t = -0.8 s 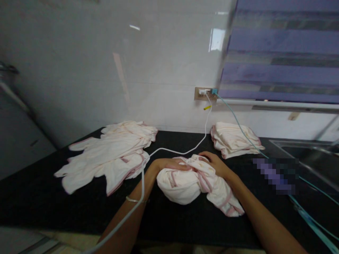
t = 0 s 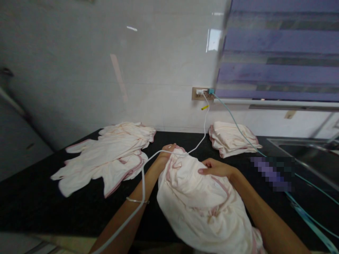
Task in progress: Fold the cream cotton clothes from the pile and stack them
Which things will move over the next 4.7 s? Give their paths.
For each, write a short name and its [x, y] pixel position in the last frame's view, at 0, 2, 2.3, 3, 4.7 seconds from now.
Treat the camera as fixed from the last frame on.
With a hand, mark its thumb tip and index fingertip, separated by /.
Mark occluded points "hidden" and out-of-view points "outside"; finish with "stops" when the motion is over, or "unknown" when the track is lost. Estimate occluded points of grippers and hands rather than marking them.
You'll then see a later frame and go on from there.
cream garment with pink trim: [204, 201] [209, 194] [209, 189] [207, 186] [196, 163]
left hand: [179, 143]/[180, 146] [213, 178]/[206, 168] [190, 156]/[187, 146] [198, 166]/[197, 163] unknown
right hand: [200, 173]/[198, 176] [206, 155]/[209, 156] [206, 151]/[208, 150] [206, 154]/[206, 159] [209, 149]/[209, 145]

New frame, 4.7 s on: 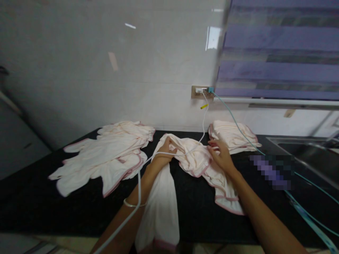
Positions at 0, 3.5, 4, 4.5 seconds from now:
cream garment with pink trim: [195, 162] [200, 186] [199, 185] [200, 190]
right hand: [208, 148]/[208, 144] [238, 145]/[250, 140] [223, 145]/[227, 136] [203, 164]/[202, 158]

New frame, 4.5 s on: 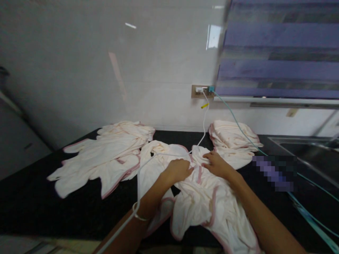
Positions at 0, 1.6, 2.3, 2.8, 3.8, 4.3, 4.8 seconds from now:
cream garment with pink trim: [200, 192] [199, 195] [199, 192] [201, 199] [200, 194] stops
left hand: [193, 169]/[187, 171] [178, 158]/[178, 155] [178, 145]/[172, 147] [181, 150]/[181, 153] [170, 136]/[170, 143] [170, 142]/[166, 144] [172, 148]/[172, 141]
right hand: [203, 165]/[203, 158] [211, 162]/[212, 154] [219, 149]/[219, 143] [208, 151]/[206, 149] [209, 157]/[212, 157] [205, 165]/[198, 166] [206, 153]/[209, 161]

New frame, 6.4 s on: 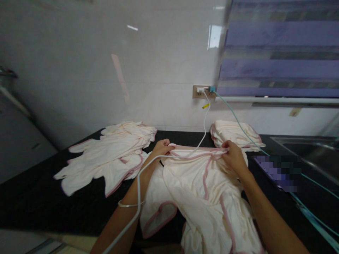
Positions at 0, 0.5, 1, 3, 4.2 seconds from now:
left hand: [176, 146]/[168, 147] [167, 139]/[167, 143] [167, 149]/[170, 142] [171, 141]/[169, 141] [169, 138]/[167, 139]
right hand: [224, 153]/[222, 149] [212, 161]/[209, 160] [213, 155]/[220, 155] [226, 147]/[229, 142] [221, 144]/[218, 155]

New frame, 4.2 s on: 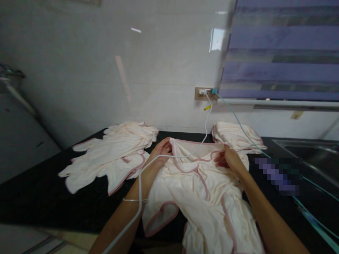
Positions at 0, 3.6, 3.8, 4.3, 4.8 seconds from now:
cream garment with pink trim: [202, 194] [197, 183] [196, 183] [196, 183] [195, 179]
right hand: [223, 145]/[219, 156] [199, 153]/[198, 145] [199, 155]/[195, 150] [195, 161]/[199, 149] [202, 154]/[197, 148]

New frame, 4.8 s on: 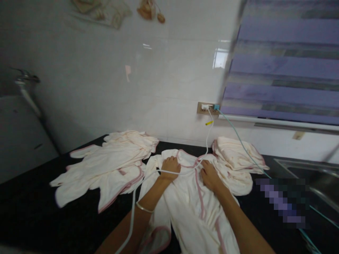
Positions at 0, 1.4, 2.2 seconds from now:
cream garment with pink trim: [193, 199] [196, 211] [197, 209]
left hand: [179, 165]/[179, 163] [189, 172]/[193, 166] [191, 176]/[186, 163]

